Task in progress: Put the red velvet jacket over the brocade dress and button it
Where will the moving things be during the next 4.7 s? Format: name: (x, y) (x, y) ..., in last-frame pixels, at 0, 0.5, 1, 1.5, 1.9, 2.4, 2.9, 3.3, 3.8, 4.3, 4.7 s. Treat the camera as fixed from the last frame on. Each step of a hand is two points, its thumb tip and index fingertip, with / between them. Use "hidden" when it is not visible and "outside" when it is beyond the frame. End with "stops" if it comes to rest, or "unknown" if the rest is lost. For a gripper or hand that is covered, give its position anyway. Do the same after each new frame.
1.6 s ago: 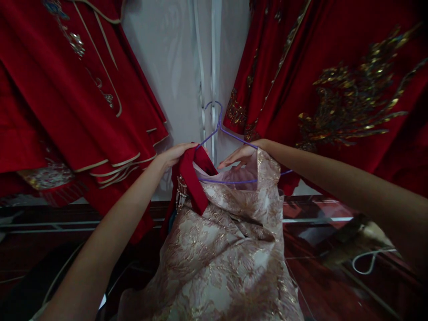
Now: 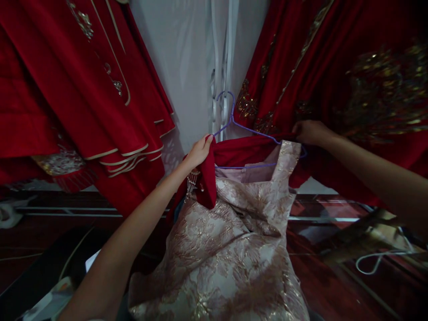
red velvet jacket: (231, 154) (237, 157) (240, 164) (236, 169) stops
left hand: (213, 137)/(216, 141) (216, 143)/(215, 142) (213, 144)/(214, 141) (228, 172)/(231, 164) (238, 173)/(232, 160) (235, 177)/(233, 173) (234, 175)/(232, 172) (235, 175)/(234, 172) (234, 176)/(237, 180) (222, 179)/(239, 180) (225, 190)/(225, 185)
right hand: (296, 138)/(293, 134) (308, 151)/(313, 143) (230, 158)/(231, 155) (239, 170)/(237, 164) (242, 175)/(241, 165) (240, 172)/(242, 169) (239, 171)/(237, 166) (239, 173)/(237, 165) (246, 194)/(249, 167) (251, 184)/(248, 167) (232, 194)/(235, 186)

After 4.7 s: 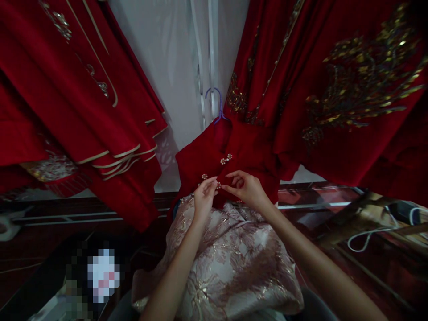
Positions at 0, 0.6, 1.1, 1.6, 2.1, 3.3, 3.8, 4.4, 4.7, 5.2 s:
left hand: (217, 183)/(217, 179) (210, 185)/(210, 182) (211, 184)/(208, 177) (209, 180)/(208, 176) (205, 185)/(203, 180) (208, 198)/(210, 194) (211, 196)/(209, 195) (210, 195)/(209, 193) (210, 195)/(210, 194) (210, 199)/(209, 194)
right hand: (223, 187)/(227, 178) (219, 186)/(222, 180) (218, 180)/(216, 175) (213, 178)/(210, 175) (224, 185)/(219, 180) (219, 198)/(221, 194) (214, 191)/(212, 189) (215, 191)/(212, 189) (215, 191)/(213, 189) (223, 205)/(222, 194)

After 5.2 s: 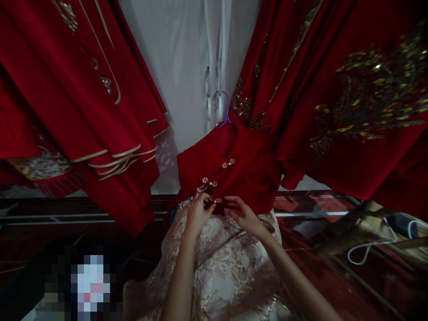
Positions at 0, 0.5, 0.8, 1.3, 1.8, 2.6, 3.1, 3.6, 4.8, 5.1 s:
red velvet jacket: (229, 168) (229, 167) (229, 167) (228, 168) (228, 167) (232, 168) (233, 167) (234, 167) (237, 148) (237, 147)
left hand: (212, 204)/(211, 199) (215, 201)/(213, 201) (215, 204)/(212, 201) (222, 208)/(221, 207) (212, 184)/(212, 184) (232, 164)/(231, 160) (232, 165)/(232, 164) (233, 165)/(231, 163) (199, 157)/(197, 159) (191, 159)/(189, 159)
right hand: (227, 212)/(225, 200) (224, 213)/(221, 198) (224, 213)/(221, 199) (225, 214)/(227, 203) (231, 210)/(235, 204) (245, 219)/(247, 212) (245, 219)/(247, 211) (244, 217)/(247, 211) (263, 131)/(271, 134) (256, 126)/(269, 132)

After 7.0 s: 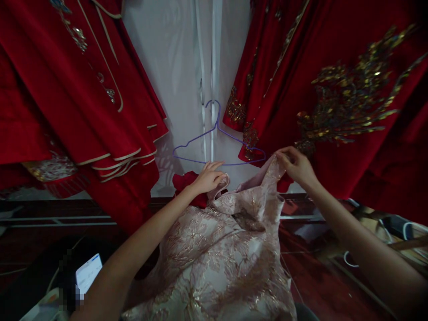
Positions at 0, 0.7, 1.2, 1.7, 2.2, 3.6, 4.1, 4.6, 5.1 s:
red velvet jacket: (189, 185) (189, 185) (189, 185) (189, 185) (189, 185) (189, 185) (192, 189) (194, 170) (197, 170)
pale gold brocade dress: (221, 254) (221, 255) (221, 253) (220, 253) (221, 254) (219, 249) (220, 242) (221, 247) (218, 246)
left hand: (224, 176)/(225, 176) (224, 179)/(226, 179) (221, 180)/(224, 181) (221, 180)/(225, 180) (231, 176)/(235, 179) (191, 150)/(194, 154) (193, 177)/(193, 176) (201, 141)/(198, 145) (203, 141)/(202, 145)
right hand: (278, 154)/(276, 154) (279, 146)/(276, 146) (284, 146)/(281, 145) (285, 146)/(282, 145) (256, 141)/(255, 144) (259, 140)/(263, 144) (260, 140)/(263, 145) (261, 142)/(267, 148) (238, 148)/(245, 152)

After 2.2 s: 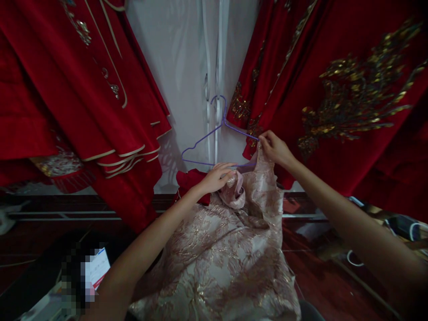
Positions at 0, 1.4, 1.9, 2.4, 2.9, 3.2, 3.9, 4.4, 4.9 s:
red velvet jacket: (191, 183) (191, 183) (195, 186) (199, 167) (202, 166) (200, 163) (204, 160) (220, 155) (235, 156)
pale gold brocade dress: (224, 250) (221, 243) (225, 232) (228, 237) (222, 237) stops
left hand: (234, 174)/(238, 177) (194, 147)/(197, 151) (196, 174)/(195, 174) (204, 138)/(201, 143) (207, 138)/(206, 142) (209, 136)/(212, 137) (209, 128)/(211, 132) (200, 137)/(201, 138) (200, 139)/(201, 140)
right hand: (260, 139)/(259, 141) (264, 138)/(267, 142) (264, 137)/(267, 143) (265, 139)/(271, 146) (242, 146)/(249, 149) (234, 155)/(234, 159) (236, 156)/(236, 153) (283, 138)/(279, 134) (308, 144)/(309, 146)

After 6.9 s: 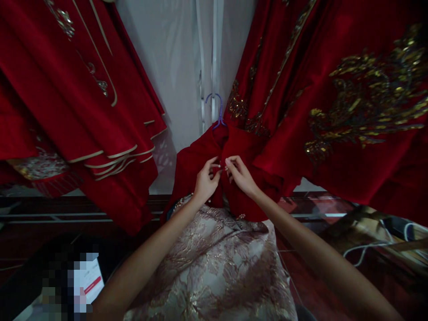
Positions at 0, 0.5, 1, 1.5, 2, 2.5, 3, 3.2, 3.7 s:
left hand: (220, 172)/(218, 160) (217, 175)/(219, 171) (222, 175)/(222, 173) (224, 176)/(224, 177) (219, 174)/(224, 181) (218, 185)/(221, 185) (221, 196)/(221, 198) (219, 196)/(220, 199) (203, 191)/(199, 186)
right hand: (227, 162)/(227, 163) (225, 170)/(225, 166) (226, 173)/(224, 166) (226, 173)/(223, 165) (235, 189)/(237, 177) (228, 194)/(228, 187) (223, 197)/(224, 190) (221, 198)/(225, 189) (217, 197)/(221, 190)

